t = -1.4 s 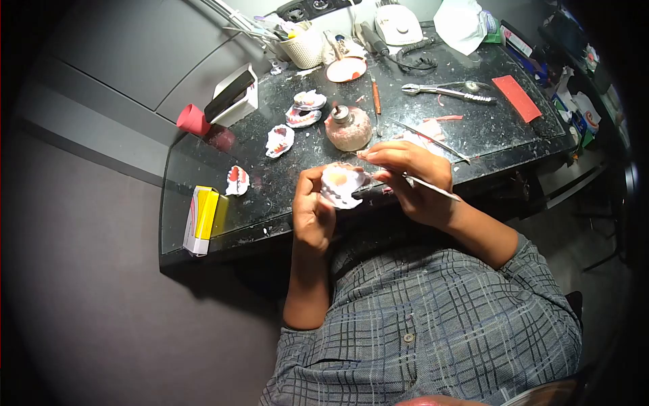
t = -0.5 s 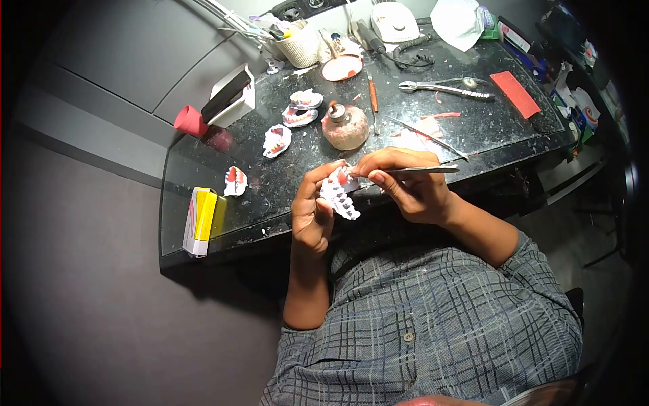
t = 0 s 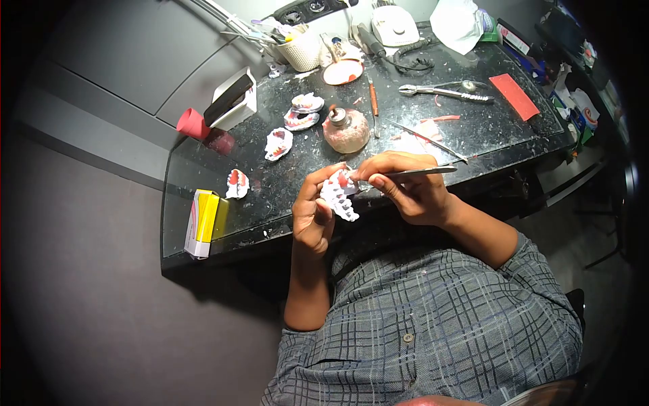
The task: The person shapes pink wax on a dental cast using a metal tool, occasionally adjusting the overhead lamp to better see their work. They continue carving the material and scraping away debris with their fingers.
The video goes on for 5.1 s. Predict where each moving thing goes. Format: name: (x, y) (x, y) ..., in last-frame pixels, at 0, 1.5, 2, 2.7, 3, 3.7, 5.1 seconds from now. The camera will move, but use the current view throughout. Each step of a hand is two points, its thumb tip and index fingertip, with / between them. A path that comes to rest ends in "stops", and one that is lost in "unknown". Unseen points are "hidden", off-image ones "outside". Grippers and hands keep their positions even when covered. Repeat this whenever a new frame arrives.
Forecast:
white dental cast with pink wax: (340, 193) (336, 185) (339, 186) (327, 187) stops
flat metal wax carving knife: (402, 175) (398, 195) (403, 192) (399, 167) stops
left hand: (319, 204)/(337, 161) (309, 189)/(335, 157) (305, 185)/(338, 157) (285, 169)/(336, 162) (285, 168)/(337, 166) (285, 171)/(335, 164) (282, 174)/(332, 163)

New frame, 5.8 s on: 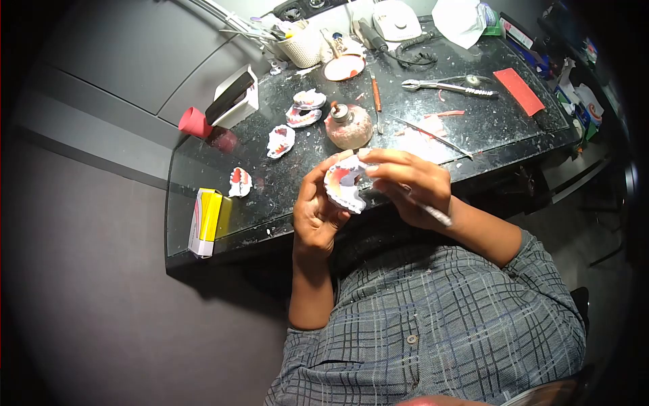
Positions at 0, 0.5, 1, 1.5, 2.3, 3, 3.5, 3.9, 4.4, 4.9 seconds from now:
white dental cast with pink wax: (345, 183) (347, 189) (347, 188) (347, 184) (342, 185) (344, 182) (331, 185) (328, 192) stops
flat metal wax carving knife: (418, 202) (407, 210) (406, 209) (415, 193) (408, 198) (421, 184) (419, 188) (402, 203) (400, 198) (396, 198)
left hand: (356, 209)/(331, 153) (358, 211)/(337, 155) (355, 210)/(337, 154) (352, 207)/(336, 153) (330, 209)/(340, 153) (329, 203)/(337, 152) (285, 188)/(328, 152) (269, 186)/(331, 159) (284, 164)/(342, 180) (288, 161)/(336, 183)
right hand: (374, 183)/(373, 168) (368, 194)/(360, 181) (369, 190)/(359, 174) (375, 174)/(370, 160) (368, 182)/(363, 171) (379, 170)/(378, 158) (375, 178)/(371, 165) (358, 192)/(353, 178) (361, 198)/(355, 184) (359, 199)/(355, 188)

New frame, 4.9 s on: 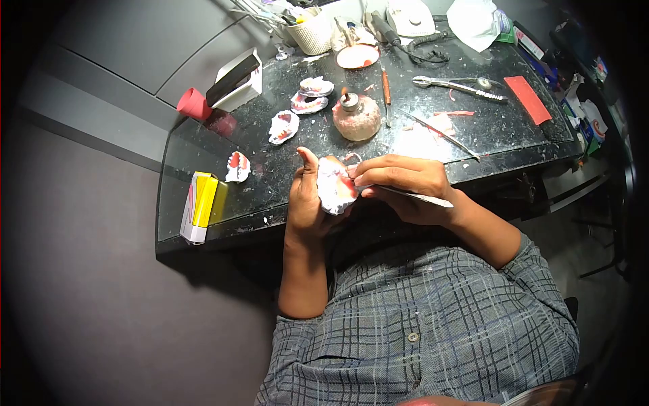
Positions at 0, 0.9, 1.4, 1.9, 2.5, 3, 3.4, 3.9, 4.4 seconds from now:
white dental cast with pink wax: (336, 186) (331, 190) (327, 186) (334, 187) (333, 188) (348, 190) stops
flat metal wax carving knife: (406, 193) (412, 191) (423, 216) (417, 163) (403, 153) (393, 142) (423, 124) (417, 198) (415, 199)
left hand: (294, 147)/(343, 174) (324, 146)/(345, 175) (321, 144)/(350, 182) (325, 145)/(347, 176) (320, 144)/(349, 177) (331, 143)/(358, 171) (319, 151)/(359, 168) (308, 165)/(351, 155) (316, 164)/(357, 163)
right hand: (368, 192)/(365, 180) (374, 190)/(365, 180) (382, 190)/(372, 179) (379, 174)/(372, 168) (373, 165)/(363, 165) (381, 145)/(371, 152) (417, 128)/(403, 136) (376, 182)/(371, 169) (375, 188)/(370, 176)

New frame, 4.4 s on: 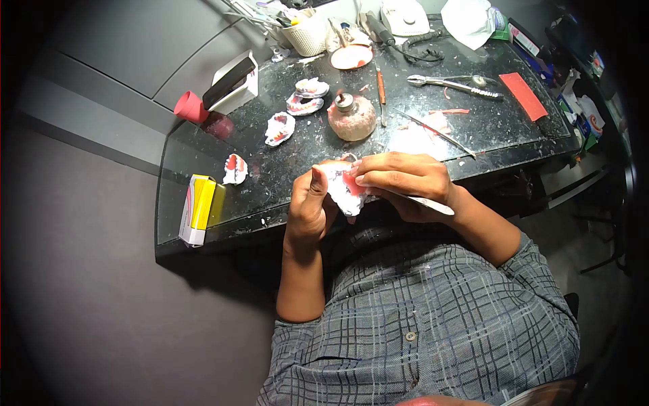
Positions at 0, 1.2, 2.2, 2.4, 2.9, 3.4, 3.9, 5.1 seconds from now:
white dental cast with pink wax: (344, 186) (331, 189) (349, 178) (349, 178) (349, 179) (348, 179) (335, 178) (341, 184)
flat metal wax carving knife: (411, 198) (430, 170) (411, 196) (412, 196) (413, 195) (410, 191) (406, 153) (402, 149)
left hand: (311, 165)/(352, 163) (307, 151)/(344, 182) (323, 174)/(352, 153) (322, 174)/(352, 154) (318, 172)/(352, 156) (318, 169)/(353, 155) (314, 144)/(339, 157) (327, 146)/(352, 164)
right hand: (370, 187)/(365, 175) (380, 166)/(373, 158) (371, 180)/(368, 168) (373, 180)/(369, 168) (377, 179)/(371, 167) (379, 176)/(371, 164) (374, 164)/(365, 158) (376, 160)/(365, 162)

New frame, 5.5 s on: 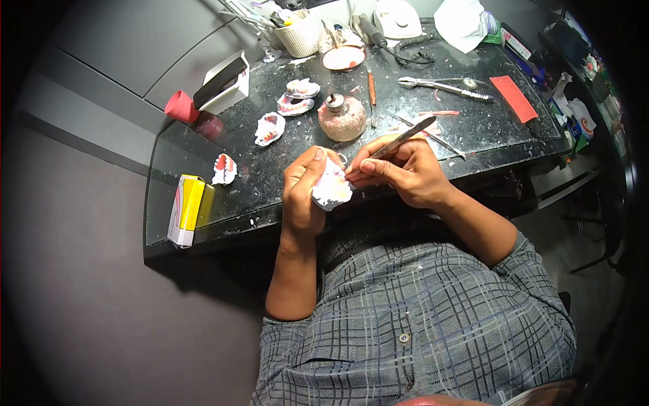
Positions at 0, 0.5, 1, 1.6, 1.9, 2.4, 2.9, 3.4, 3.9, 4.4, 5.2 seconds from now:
white dental cast with pink wax: (332, 186) (332, 186) (329, 185) (326, 184) (325, 179) (331, 188) (333, 188) (333, 187) (333, 189) (318, 183) (319, 182)
flat metal wax carving knife: (391, 146) (391, 146) (392, 146) (391, 148) (399, 149) (397, 200) (396, 199) (397, 199) (401, 169) (391, 158) (392, 157)
left hand: (317, 147)/(339, 163) (317, 148)/(340, 164) (314, 147)/(339, 162) (312, 146)/(336, 162) (298, 151)/(327, 156) (313, 175)/(314, 166) (316, 175)/(315, 166) (315, 173)/(317, 167) (309, 163)/(324, 165) (301, 143)/(325, 156) (302, 146)/(324, 156)
right hand: (365, 161)/(355, 166) (365, 158)/(355, 163) (365, 162)/(356, 166) (364, 163)/(355, 166) (368, 156)/(358, 155) (357, 185)/(352, 173) (356, 183)/(352, 173) (360, 183)/(357, 173) (367, 166)/(363, 157) (363, 172)/(354, 171) (362, 170)/(353, 170)

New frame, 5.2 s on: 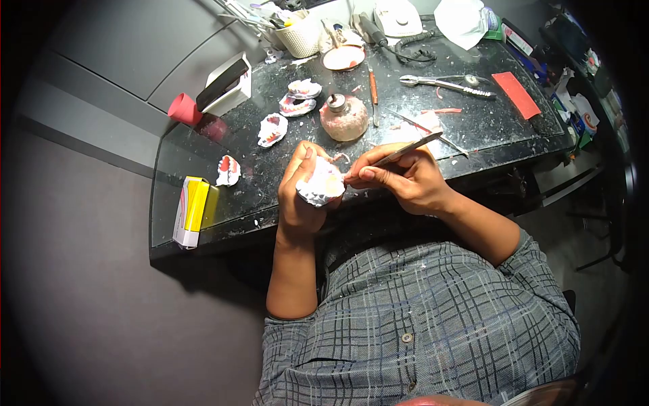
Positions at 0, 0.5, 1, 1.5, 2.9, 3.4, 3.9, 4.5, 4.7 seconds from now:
white dental cast with pink wax: (321, 183) (321, 183) (321, 183) (323, 185) (331, 188) (328, 187) (334, 187) stops
flat metal wax carving knife: (393, 156) (393, 154) (393, 153) (393, 153) (406, 193) (404, 180) (400, 189) (387, 189) (387, 190)
left hand: (304, 147)/(326, 156) (303, 148)/(325, 158) (302, 148)/(323, 157) (304, 149)/(325, 159) (303, 166)/(314, 156) (301, 163)/(317, 160) (303, 170)/(310, 159) (332, 175)/(337, 156) (334, 176)/(338, 159)
right hand: (364, 170)/(355, 170) (365, 167)/(354, 168) (366, 166)/(355, 166) (365, 165)/(354, 166) (362, 183)/(352, 167) (365, 164)/(358, 142) (364, 175)/(357, 156) stops

